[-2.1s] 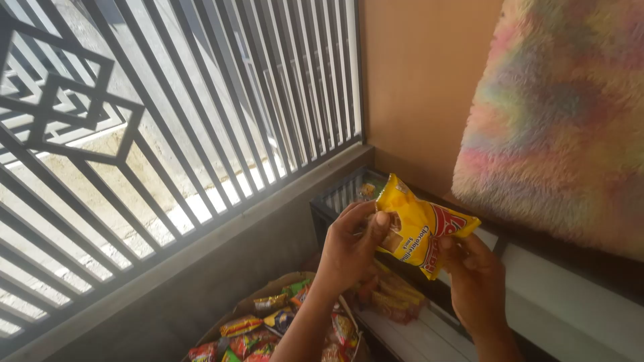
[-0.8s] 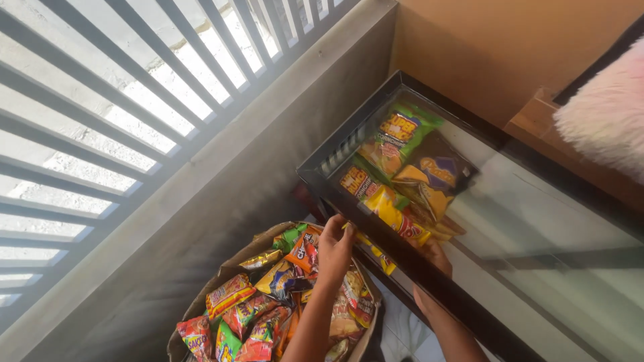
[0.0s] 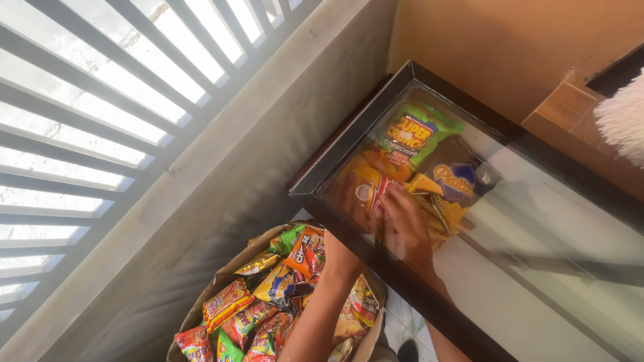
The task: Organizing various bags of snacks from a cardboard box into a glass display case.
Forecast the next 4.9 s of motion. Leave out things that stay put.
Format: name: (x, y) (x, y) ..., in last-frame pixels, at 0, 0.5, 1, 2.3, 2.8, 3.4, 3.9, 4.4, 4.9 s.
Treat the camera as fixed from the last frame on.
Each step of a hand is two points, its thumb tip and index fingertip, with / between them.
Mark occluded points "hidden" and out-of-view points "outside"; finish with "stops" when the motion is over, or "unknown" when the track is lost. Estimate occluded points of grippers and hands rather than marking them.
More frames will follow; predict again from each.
yellow Loaded snack bag: (372, 193) (375, 189) (371, 191) (375, 232) stops
red-orange X-Sakto corn chips bag: (268, 339) (268, 339) (268, 339) (268, 339) (268, 339) (278, 344) outside outside outside
left hand: (378, 209)/(360, 185) (374, 208)/(360, 183) (371, 205)/(359, 181) (322, 356)/(319, 345) outside/(272, 352) (269, 360)/(272, 351) outside outside outside
right hand: (383, 213)/(385, 195) (382, 209)/(381, 190) (383, 207)/(381, 190) (336, 346)/(331, 333) (300, 349)/(303, 337) (290, 347)/(303, 314) (297, 335)/(308, 319) outside/(321, 361) outside

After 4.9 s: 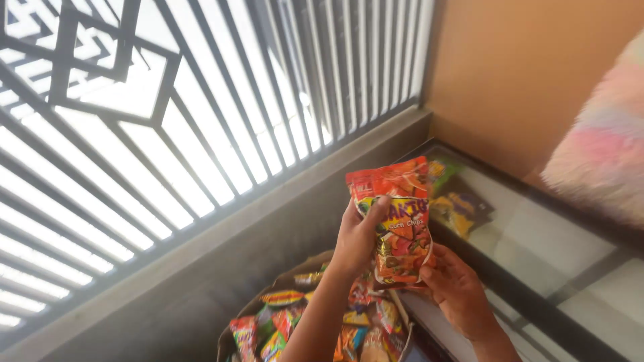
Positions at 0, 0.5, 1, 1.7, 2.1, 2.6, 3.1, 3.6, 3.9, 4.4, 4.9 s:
red-orange X-Sakto corn chips bag: (396, 221) (533, 209) outside (568, 245) (555, 241) (566, 225) (560, 249) (526, 276) (449, 327) (445, 278) (470, 219)
left hand: (383, 199)/(386, 191) (567, 180)/(548, 153) outside (542, 200)/(560, 198) (536, 189)/(541, 197) (563, 214)/(548, 192) (533, 210)/(545, 208) (524, 310)/(499, 267) (428, 348)/(426, 326) (422, 292)/(410, 284) (444, 239)/(434, 237)
right hand: (427, 268)/(416, 244) (546, 259)/(527, 225) outside/(635, 238) (601, 297)/(639, 246) (581, 307)/(579, 266) (584, 336)/(611, 288) (592, 314)/(576, 255) (536, 324)/(530, 283) (465, 327)/(451, 308) (461, 287)/(455, 284) (479, 230)/(502, 224)

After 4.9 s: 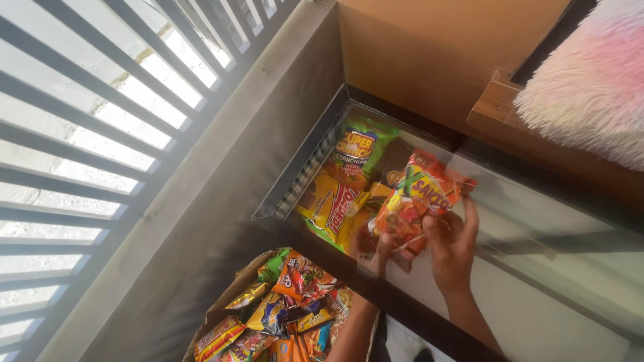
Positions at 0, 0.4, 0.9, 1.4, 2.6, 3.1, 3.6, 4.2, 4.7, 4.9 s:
red-orange X-Sakto corn chips bag: (418, 204) (411, 162) (413, 159) (403, 151) (409, 150) (411, 156) stops
left hand: (387, 235)/(375, 222) (423, 212)/(372, 182) (415, 212)/(396, 184) (408, 192)/(390, 167) (404, 210)/(391, 172) (405, 217)/(388, 181) (383, 296)/(369, 272) outside/(333, 355) (305, 356)/(298, 345) (309, 352)/(301, 341)
right hand: (431, 223)/(461, 197) (426, 171)/(458, 154) (428, 167)/(443, 148) (418, 165)/(436, 145) (407, 177)/(425, 147) (412, 196)/(429, 171) (402, 279)/(413, 256) outside/(347, 351) (332, 342)/(332, 327) (332, 331)/(336, 315)

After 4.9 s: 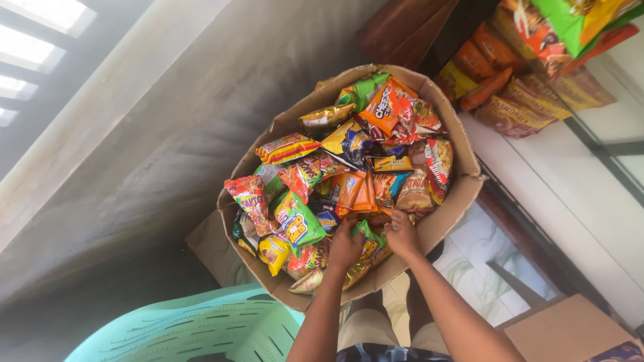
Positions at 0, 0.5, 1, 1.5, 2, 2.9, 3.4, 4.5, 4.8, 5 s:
green Super Crunch corn chips bag: (366, 239) (367, 237) (371, 223) (400, 221) outside hidden hidden hidden hidden hidden
left hand: (361, 231)/(354, 219) (367, 227)/(362, 223) (365, 210)/(347, 197) (392, 187)/(391, 185) (556, 140)/(555, 135) unknown
right hand: (386, 223)/(393, 210) (379, 251)/(375, 224) (377, 234)/(382, 219) (405, 229)/(404, 215) (534, 263)/(526, 207) unknown

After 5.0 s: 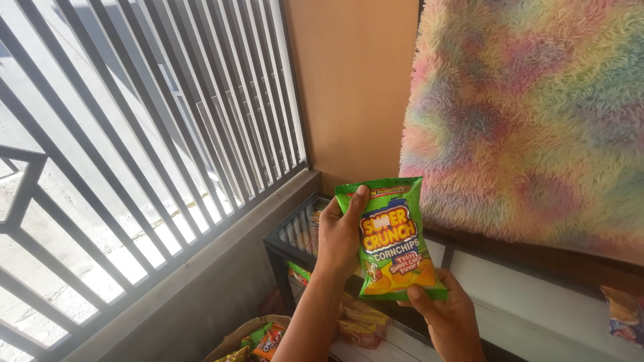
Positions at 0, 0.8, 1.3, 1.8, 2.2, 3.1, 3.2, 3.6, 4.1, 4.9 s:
green Super Crunch corn chips bag: (391, 239) (420, 242) (385, 276) (336, 330) (337, 316) (335, 277) (334, 277) (334, 276) (334, 274) (327, 272)
left hand: (360, 190)/(374, 194) (383, 204)/(355, 191) (353, 268)/(357, 235) (314, 326)/(318, 322) (326, 315)/(319, 316) (335, 296)/(337, 279) (335, 298)/(337, 281) (332, 291)/(334, 271) (330, 289)/(332, 271) (329, 303)/(331, 290)
right hand: (414, 286)/(414, 274) (428, 284)/(432, 261) (371, 340)/(400, 273) (358, 335)/(350, 329) (358, 315)/(360, 312) (338, 290)/(347, 271) (336, 289)/(345, 270) (337, 290)/(343, 273) (335, 289)/(342, 274) (331, 294)/(339, 276)

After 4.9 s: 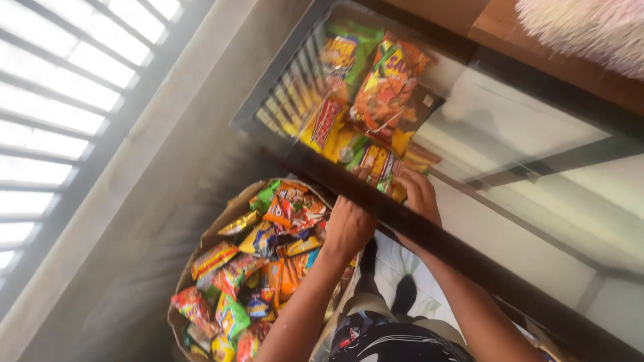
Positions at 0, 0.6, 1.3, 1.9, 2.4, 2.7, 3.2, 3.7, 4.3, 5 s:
green Super Crunch corn chips bag: (374, 166) (383, 207) stops
blue and orange Cheez on Chips bag: (305, 265) (305, 265) (327, 247) (326, 266) (312, 294) (313, 325) outside outside outside outside
left hand: (374, 208)/(377, 190) (331, 311)/(324, 301) (321, 268)/(319, 264) (309, 285)/(316, 278) (271, 298)/(282, 288) outside/(247, 360) unknown
right hand: (381, 206)/(397, 178) (335, 300)/(330, 288) (325, 263)/(326, 256) (331, 275)/(335, 264) (341, 306)/(339, 277) outside/(346, 312) outside unknown

